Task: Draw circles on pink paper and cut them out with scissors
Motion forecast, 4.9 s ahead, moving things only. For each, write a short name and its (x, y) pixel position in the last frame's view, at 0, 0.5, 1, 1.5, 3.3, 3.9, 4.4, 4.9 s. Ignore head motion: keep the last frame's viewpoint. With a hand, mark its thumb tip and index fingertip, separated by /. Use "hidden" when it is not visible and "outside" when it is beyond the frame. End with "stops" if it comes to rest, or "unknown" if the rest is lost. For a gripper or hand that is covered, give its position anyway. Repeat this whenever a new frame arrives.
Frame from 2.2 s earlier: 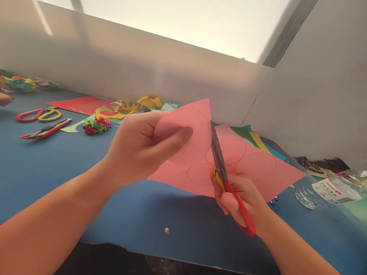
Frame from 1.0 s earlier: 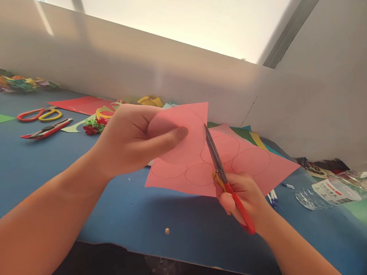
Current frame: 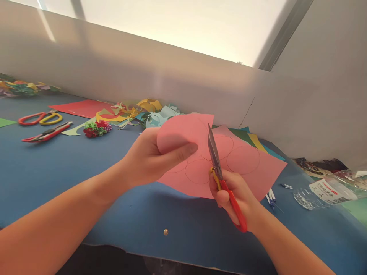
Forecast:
pink paper sheet with drawn circles: (209, 164) (209, 164) (207, 165) (207, 166) hidden hidden hidden (200, 166)
pink paper circle: (183, 144) (187, 145) (186, 146) (185, 147) hidden hidden hidden (174, 148)
right hand: (218, 194)/(223, 195) (217, 193)/(220, 195) (207, 191)/(216, 194) (208, 187)/(217, 194) (218, 193)/(224, 194) (204, 190)/(226, 196) (207, 190)/(224, 193) (208, 191)/(221, 195)

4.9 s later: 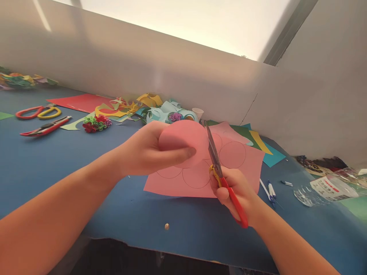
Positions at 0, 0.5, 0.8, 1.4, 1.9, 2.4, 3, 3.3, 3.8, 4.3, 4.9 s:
red-and-yellow-handled scissors: (220, 173) (220, 172) (219, 172) (219, 172) (218, 172) (216, 169) (215, 169) (211, 168) (218, 160) (232, 160) (225, 160)
pink paper sheet with drawn circles: (202, 163) (204, 163) (203, 163) (201, 164) (197, 166) (193, 174) (193, 174) (193, 174) (202, 178) (210, 182) (211, 180)
pink paper circle: (183, 142) (185, 140) (182, 140) (175, 140) (171, 142) (175, 140) (179, 140) (194, 156) stops
left hand: (188, 153)/(165, 157) (191, 151)/(167, 159) (192, 149)/(164, 156) (186, 149)/(157, 155) (183, 149)/(152, 152) (183, 147)/(163, 153) (179, 145)/(178, 131) (183, 149)/(181, 140) (191, 195)/(192, 168) (188, 198)/(193, 168) (189, 198)/(193, 167)
right hand: (212, 187)/(223, 191) (217, 194)/(224, 191) (216, 194)/(225, 191) (215, 191)/(227, 190) (204, 187)/(225, 192) (204, 177)/(219, 189) (202, 168)/(216, 182) (200, 169)/(215, 182) (205, 162)/(218, 173) (222, 160)/(232, 168) (213, 164)/(225, 168)

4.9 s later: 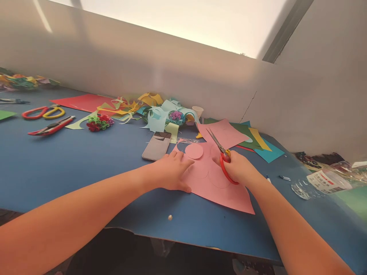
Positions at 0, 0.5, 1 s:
red-and-yellow-handled scissors: (224, 155) (237, 146) hidden
pink paper sheet with drawn circles: (211, 174) (215, 164) (229, 159)
left hand: (190, 192)/(194, 163) (192, 181)/(189, 160) (192, 175)/(187, 157)
right hand: (213, 159)/(225, 163) (225, 161)/(235, 153) unknown

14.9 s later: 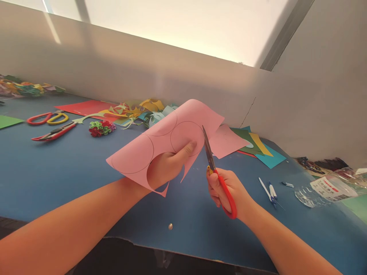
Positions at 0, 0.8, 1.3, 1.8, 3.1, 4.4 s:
pink paper sheet with drawn circles: (166, 142) (163, 139) (161, 138) hidden (168, 139) (173, 139)
left hand: (196, 142)/(194, 140) (196, 139)/(192, 149) (196, 139)/(192, 149) unknown
right hand: (207, 170)/(215, 187) (208, 170)/(217, 187) (208, 171)/(217, 188) (208, 171)/(217, 188) (214, 175)/(212, 187) (213, 175)/(214, 186)

